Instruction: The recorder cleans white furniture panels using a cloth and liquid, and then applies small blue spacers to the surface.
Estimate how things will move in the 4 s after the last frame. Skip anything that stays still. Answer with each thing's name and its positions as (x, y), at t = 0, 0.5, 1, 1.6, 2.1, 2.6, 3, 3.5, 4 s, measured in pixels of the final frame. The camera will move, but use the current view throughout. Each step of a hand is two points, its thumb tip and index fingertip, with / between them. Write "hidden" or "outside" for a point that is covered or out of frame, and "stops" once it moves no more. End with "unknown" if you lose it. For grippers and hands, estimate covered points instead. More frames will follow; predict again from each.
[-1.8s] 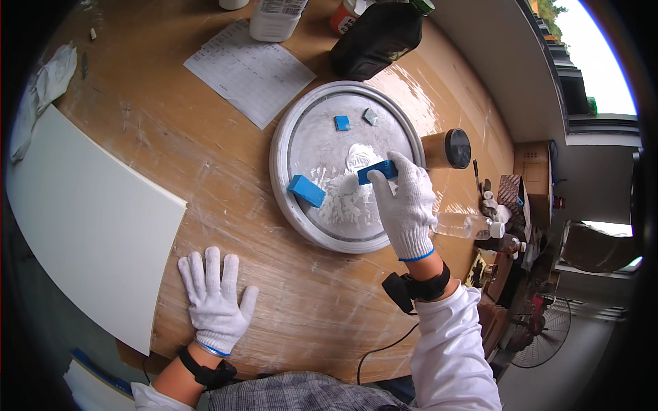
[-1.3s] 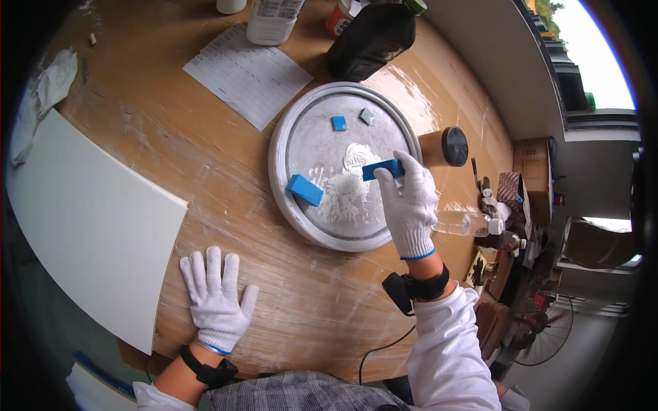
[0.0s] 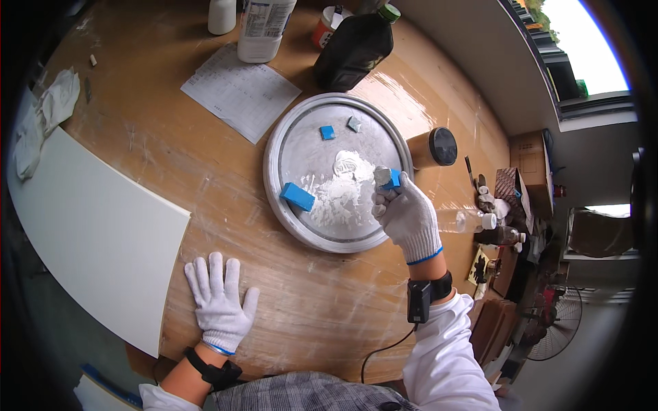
blue sponge block with white paste: (388, 179) (353, 181) (357, 177) (439, 283) (436, 400) outside outside outside outside
right hand: (405, 174)/(383, 172) (359, 189)/(360, 161) (362, 188)/(361, 158) (457, 275)/(433, 267) (447, 401)/(441, 392) outside outside outside unknown

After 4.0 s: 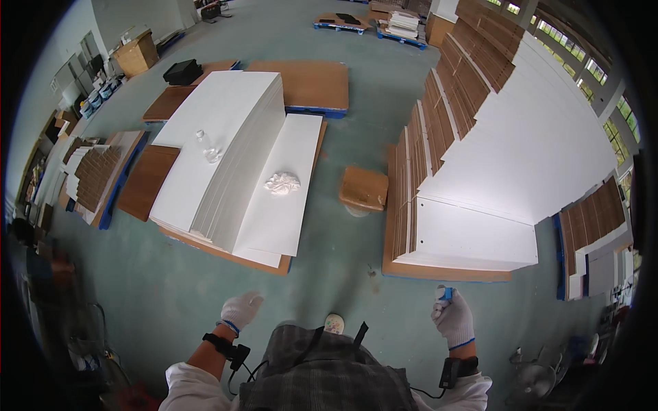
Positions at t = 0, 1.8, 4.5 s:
blue sponge block with white paste: (445, 294) (257, 185) hidden
left hand: (260, 299)/(255, 295) (293, 257)/(299, 262) (330, 245)/(334, 239)
right hand: (455, 288)/(440, 287) (250, 181)/(254, 188) (245, 194)/(251, 194)

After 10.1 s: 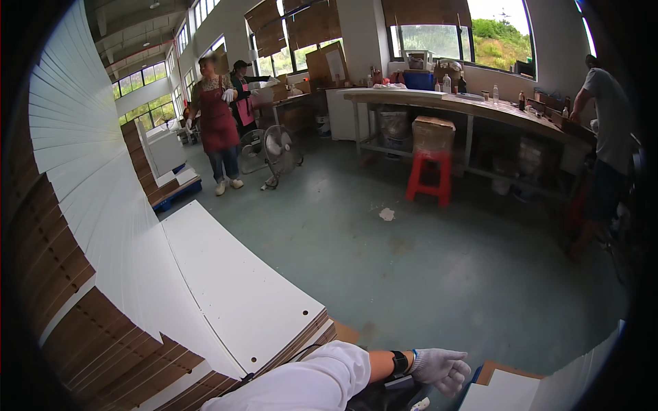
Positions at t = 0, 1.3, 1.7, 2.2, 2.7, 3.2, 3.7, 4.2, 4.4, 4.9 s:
left hand: (466, 353)/(466, 372) (453, 345)/(460, 363) (465, 353)/(470, 372) (466, 353)/(471, 372) (466, 353)/(472, 372) (466, 353)/(471, 372) (468, 354)/(472, 374) (465, 356)/(469, 375) (467, 359)/(469, 379) (478, 342)/(479, 354)

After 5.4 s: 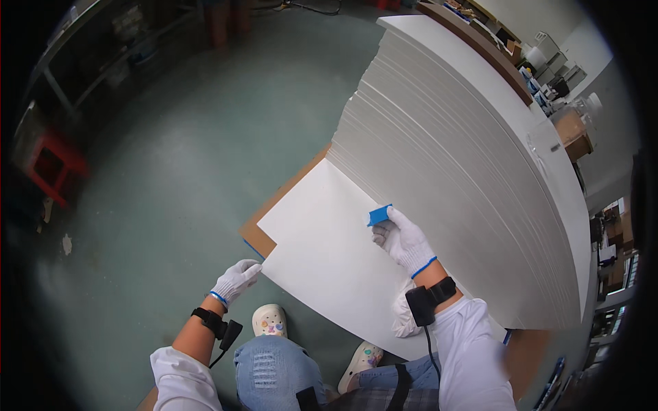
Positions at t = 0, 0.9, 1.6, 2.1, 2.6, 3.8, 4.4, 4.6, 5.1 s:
blue sponge block with white paste: (379, 216) (327, 188) (323, 188) (329, 188) (331, 193) (351, 212) (367, 223) (347, 210) (323, 191)
left hand: (259, 267)/(256, 267) (265, 286)/(265, 292) stops
right hand: (388, 209)/(380, 214) (325, 188)/(327, 174) (322, 189)/(322, 175) (330, 187)/(332, 174) (332, 190)/(334, 179) (350, 208)/(354, 198) (367, 220)/(371, 210) (347, 206)/(355, 198) (321, 189)/(329, 180)

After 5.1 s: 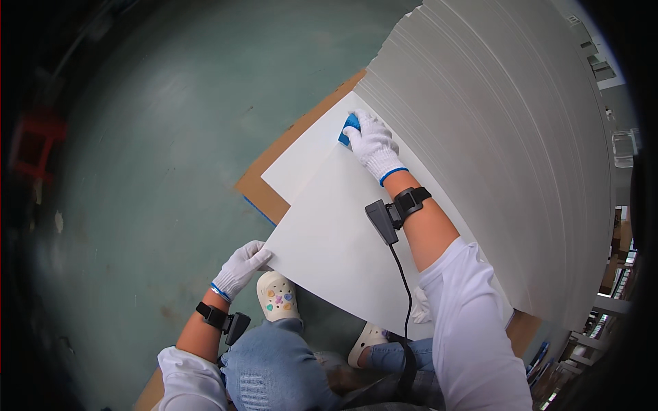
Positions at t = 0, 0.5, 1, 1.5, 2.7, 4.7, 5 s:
blue sponge block with white paste: (350, 129) (389, 181) (399, 248) (326, 257) (252, 257) (597, 195) (606, 222)
crumpled white cloth: (421, 306) (421, 306) (421, 306) (421, 306) (434, 283) (456, 310) (453, 306)
left hand: (269, 249)/(273, 252) (241, 252)/(247, 257) (235, 239)/(233, 236) (316, 286)/(310, 236) (253, 266)/(242, 261) (581, 229)/(597, 183) (596, 231)/(613, 216)
right hand: (347, 127)/(358, 115) (399, 174)/(390, 168) (415, 242)/(401, 245) (341, 245)/(305, 261) (418, 286)/(445, 265) (420, 285)/(438, 270) (412, 289)/(430, 272)

